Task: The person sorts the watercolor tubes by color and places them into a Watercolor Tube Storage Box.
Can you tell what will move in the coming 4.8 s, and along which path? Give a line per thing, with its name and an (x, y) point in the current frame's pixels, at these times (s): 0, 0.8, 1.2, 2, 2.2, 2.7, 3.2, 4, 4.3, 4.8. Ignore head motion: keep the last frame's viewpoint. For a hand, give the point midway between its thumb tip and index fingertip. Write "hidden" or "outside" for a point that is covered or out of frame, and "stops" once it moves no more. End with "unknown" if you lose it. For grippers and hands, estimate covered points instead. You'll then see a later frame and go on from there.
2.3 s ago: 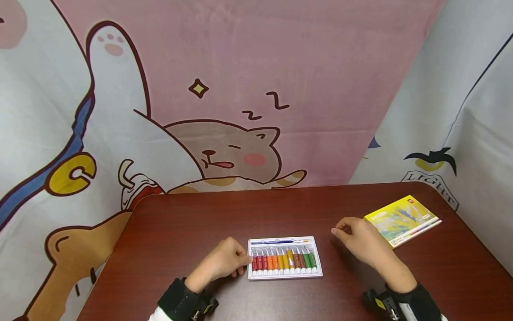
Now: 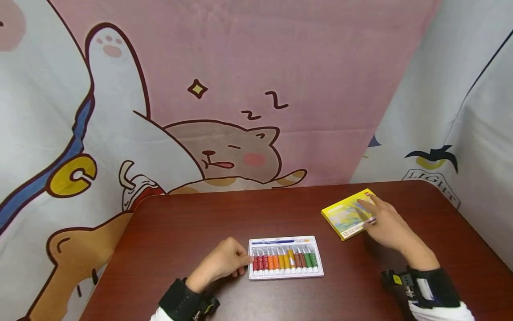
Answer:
yellow watercolor box sleeve: (354, 214) (340, 211) (320, 210) (277, 214) (268, 215) (263, 216) stops
left hand: (248, 268) (248, 268) (248, 268) (247, 269) (248, 268) (248, 269) (248, 269) (247, 266) (242, 243) (249, 219)
right hand: (364, 214) (356, 217) (338, 218) (294, 226) (288, 229) (308, 235) (321, 261) stops

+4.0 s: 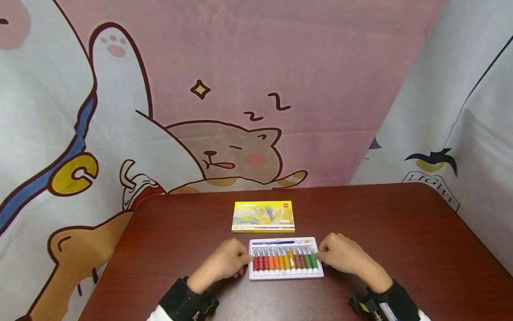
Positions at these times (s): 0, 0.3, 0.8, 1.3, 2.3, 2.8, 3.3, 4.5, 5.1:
yellow watercolor box sleeve: (263, 217) (263, 217) (264, 217) (263, 216) (227, 226) (228, 242) (227, 242) (243, 249) (245, 248)
white tray of watercolor tubes: (285, 259) (285, 259) (285, 259) (285, 258) (311, 255) (321, 251) (320, 251) (313, 245) (313, 245)
left hand: (247, 266) (243, 244) (250, 219) (247, 219) (210, 231) (212, 244) (201, 237) (215, 249) (216, 249)
right hand: (320, 262) (320, 263) (320, 263) (320, 263) (346, 258) (354, 254) (352, 252) (344, 244) (343, 244)

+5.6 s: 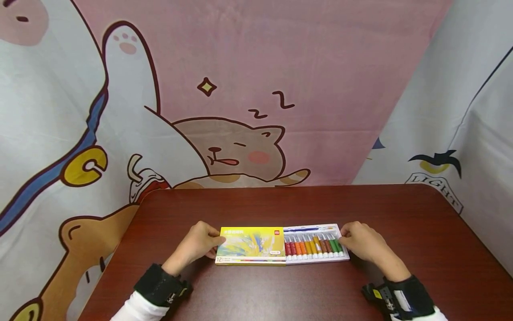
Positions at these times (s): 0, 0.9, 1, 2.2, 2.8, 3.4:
yellow watercolor box sleeve: (251, 245) (261, 245) (262, 245) (275, 245) (282, 245) (284, 245)
left hand: (222, 243) (232, 244) (233, 244) (242, 243) (249, 245) (250, 245)
right hand: (340, 242) (334, 245) (334, 244) (325, 244) (317, 246) (317, 246)

